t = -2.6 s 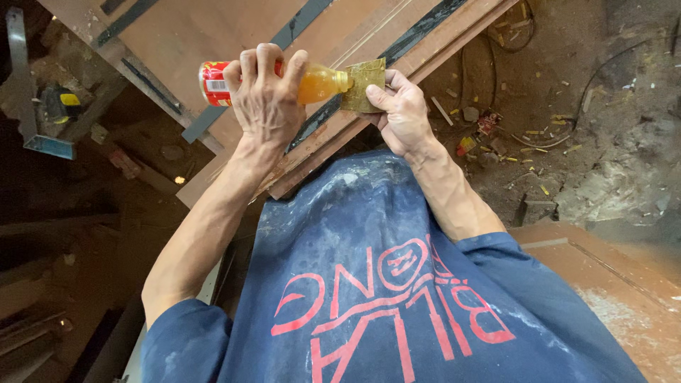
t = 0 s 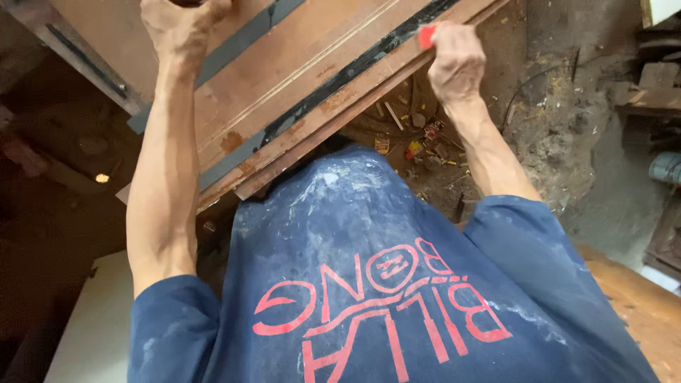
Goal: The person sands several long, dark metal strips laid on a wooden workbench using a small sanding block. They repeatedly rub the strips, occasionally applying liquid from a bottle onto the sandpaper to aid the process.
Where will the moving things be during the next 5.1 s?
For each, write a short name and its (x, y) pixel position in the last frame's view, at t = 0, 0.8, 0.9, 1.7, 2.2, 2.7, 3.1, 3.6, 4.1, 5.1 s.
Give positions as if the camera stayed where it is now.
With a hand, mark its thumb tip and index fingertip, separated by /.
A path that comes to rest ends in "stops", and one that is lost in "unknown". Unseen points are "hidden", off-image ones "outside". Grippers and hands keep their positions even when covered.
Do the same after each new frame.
small red and yellow sanding pad: (429, 37) (399, 66) (397, 80) (366, 89) (346, 111) (325, 134) (303, 141) (276, 149) (253, 143) (254, 157)
left hand: outside (220, 139)/(203, 129) (210, 150)/(191, 142) (207, 194)/(183, 191) (238, 172)/(226, 164) (234, 176)/(224, 169) (241, 172)/(229, 167) (225, 171)/(216, 163) stops
right hand: (441, 31)/(435, 35) (402, 71)/(399, 73) (408, 74)/(401, 77) (374, 89)/(367, 93) (373, 76)/(366, 68) (327, 126)/(320, 130) (326, 106)/(320, 100) (290, 138)/(280, 143) (258, 149)/(253, 145) (253, 160)/(249, 162)

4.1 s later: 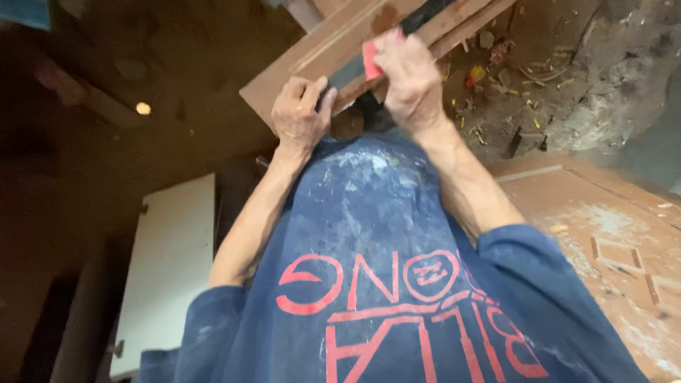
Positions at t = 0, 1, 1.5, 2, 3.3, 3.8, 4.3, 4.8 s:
small red and yellow sanding pad: (380, 56) (378, 74) (361, 102) hidden (367, 96) (409, 62) (457, 22) outside
left hand: (332, 89)/(325, 79) (335, 90)/(327, 84) (337, 95)/(332, 89) (330, 103)/(325, 97) (349, 98)/(351, 88) (347, 95)/(345, 88) (362, 77)/(351, 79) outside
right hand: (384, 64)/(379, 58) (375, 77)/(372, 80) (374, 93)/(365, 89) outside (391, 98)/(377, 91) (394, 66)/(389, 53) (477, 36)/(474, 25) outside

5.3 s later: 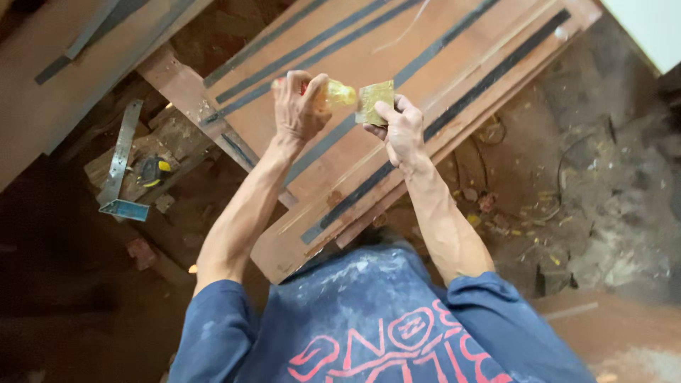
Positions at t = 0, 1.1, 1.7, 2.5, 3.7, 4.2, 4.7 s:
plastic bottle of yellow liquid with red label: (317, 94) (299, 96) (297, 101) (316, 121) hidden hidden hidden
small red and yellow sanding pad: (376, 103) (370, 127) (370, 129) (380, 135) (353, 179) (352, 198) (348, 193)
left hand: (325, 101)/(325, 78) (312, 104)/(336, 93) (314, 108)/(333, 96) (321, 130)/(305, 104) unknown
right hand: (382, 102)/(379, 96) (375, 126)/(372, 121) (375, 128)/(373, 124) (386, 130)/(380, 117) (356, 184)/(347, 182) (362, 191)/(352, 191) (357, 193)/(351, 189)

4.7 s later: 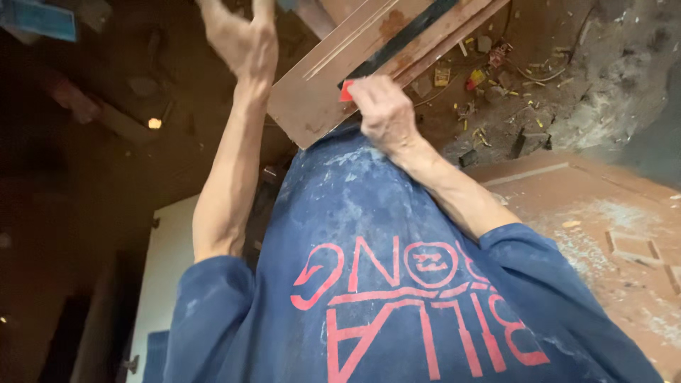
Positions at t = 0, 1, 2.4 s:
small red and yellow sanding pad: (350, 91) (413, 22) hidden
right hand: (363, 93)/(355, 86) (415, 32)/(403, 38) outside

